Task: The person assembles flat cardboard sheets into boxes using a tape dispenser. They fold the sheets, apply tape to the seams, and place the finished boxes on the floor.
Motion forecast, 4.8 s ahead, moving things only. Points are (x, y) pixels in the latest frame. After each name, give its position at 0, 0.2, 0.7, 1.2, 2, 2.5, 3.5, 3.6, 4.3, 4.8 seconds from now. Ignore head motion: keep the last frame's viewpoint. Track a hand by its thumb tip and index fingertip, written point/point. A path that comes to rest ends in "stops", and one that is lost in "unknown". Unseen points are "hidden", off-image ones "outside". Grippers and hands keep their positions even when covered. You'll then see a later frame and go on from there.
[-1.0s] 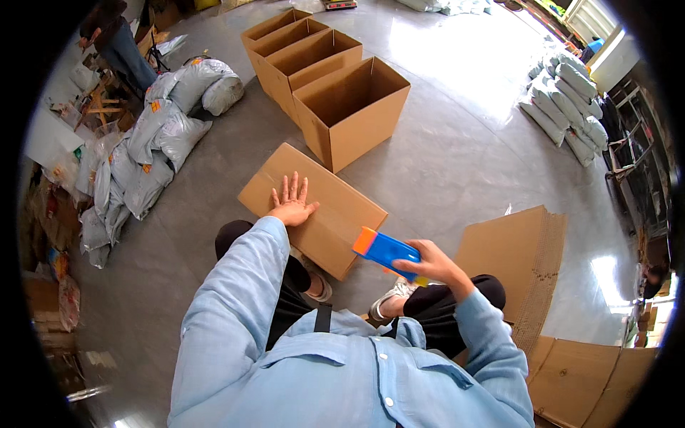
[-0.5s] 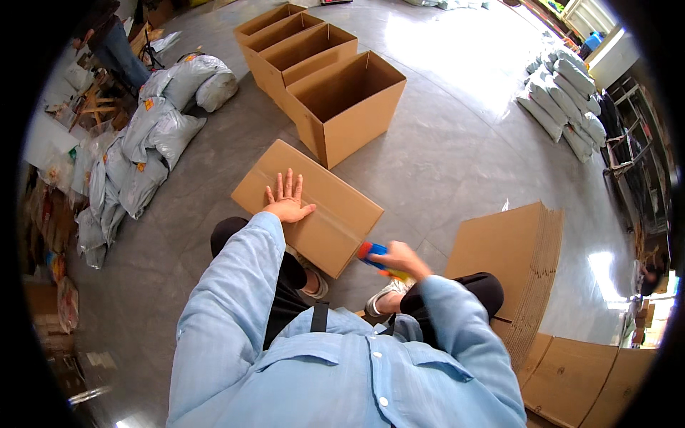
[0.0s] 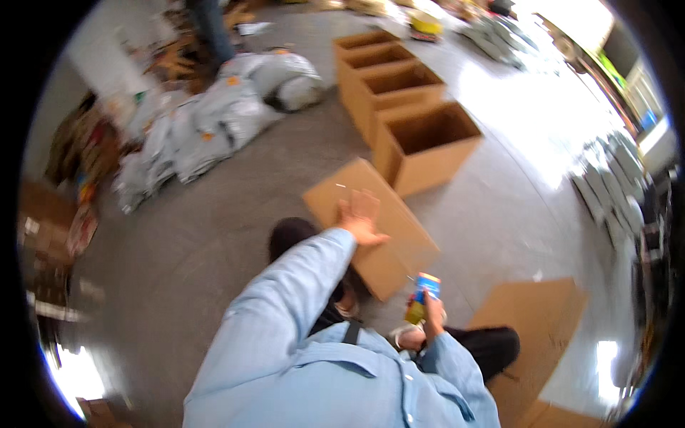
blue and orange tape dispenser: (425, 293) (446, 285) (449, 282) (466, 296) (552, 262) (534, 280) (570, 365) (567, 370) (544, 363) (547, 365)
taped brown cardboard box: (370, 228) (389, 234) (383, 229) (407, 253) (449, 211) (436, 207) (456, 221) (457, 218) (459, 167) (459, 167)
left hand: (389, 242)/(380, 201) (416, 272)/(416, 231) (369, 191)/(354, 169) (378, 216)/(364, 205) (404, 212)/(377, 165) (427, 261)/(439, 219) (431, 255)/(435, 253) (429, 248)/(433, 246) (435, 186)/(426, 160) (498, 359)/(522, 363)
right hand: (428, 287)/(421, 295) (449, 277)/(439, 282) (456, 276)/(448, 280) (473, 288)/(464, 293) (556, 275)/(547, 263) (532, 279)/(526, 278) (553, 367)/(563, 375) (552, 369)/(561, 378) (526, 365)/(540, 373) (532, 365)/(542, 376)

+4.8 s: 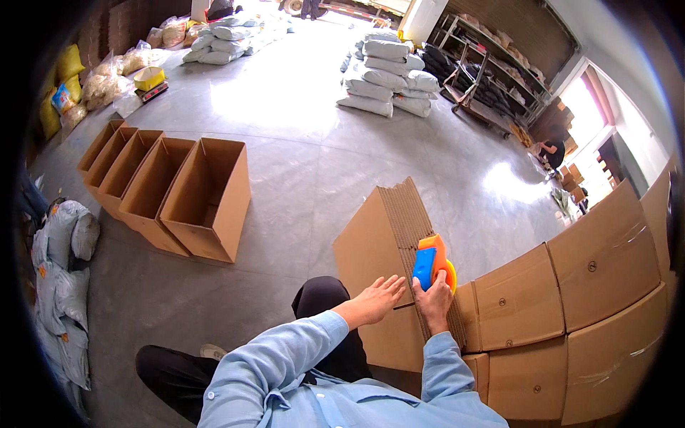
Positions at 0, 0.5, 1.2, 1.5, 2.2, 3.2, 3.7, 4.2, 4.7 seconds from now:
blue and orange tape dispenser: (430, 264) (430, 266) (420, 264) (497, 245) (405, 191) (254, 310) (264, 281) (234, 249) (246, 253)
foldable brown cardboard box blank: (375, 273) (376, 272) (339, 296) (294, 277) (145, 343) (178, 353) (178, 341) (205, 336) (219, 339)
left hand: (381, 304)/(406, 285) (383, 304)/(406, 291) (359, 288)/(355, 289) (323, 233)/(322, 230) (138, 302)/(127, 287) (184, 325)/(158, 303) (197, 338)/(188, 327) (268, 352)/(235, 346) (169, 292)/(161, 281)
right hand: (416, 279)/(436, 274) (416, 281)/(436, 274) (416, 278)/(422, 263) (494, 269)/(492, 251) (421, 212)/(419, 197) (261, 338)/(271, 311) (267, 306)/(280, 284) (234, 277)/(246, 250) (253, 281)/(260, 256)

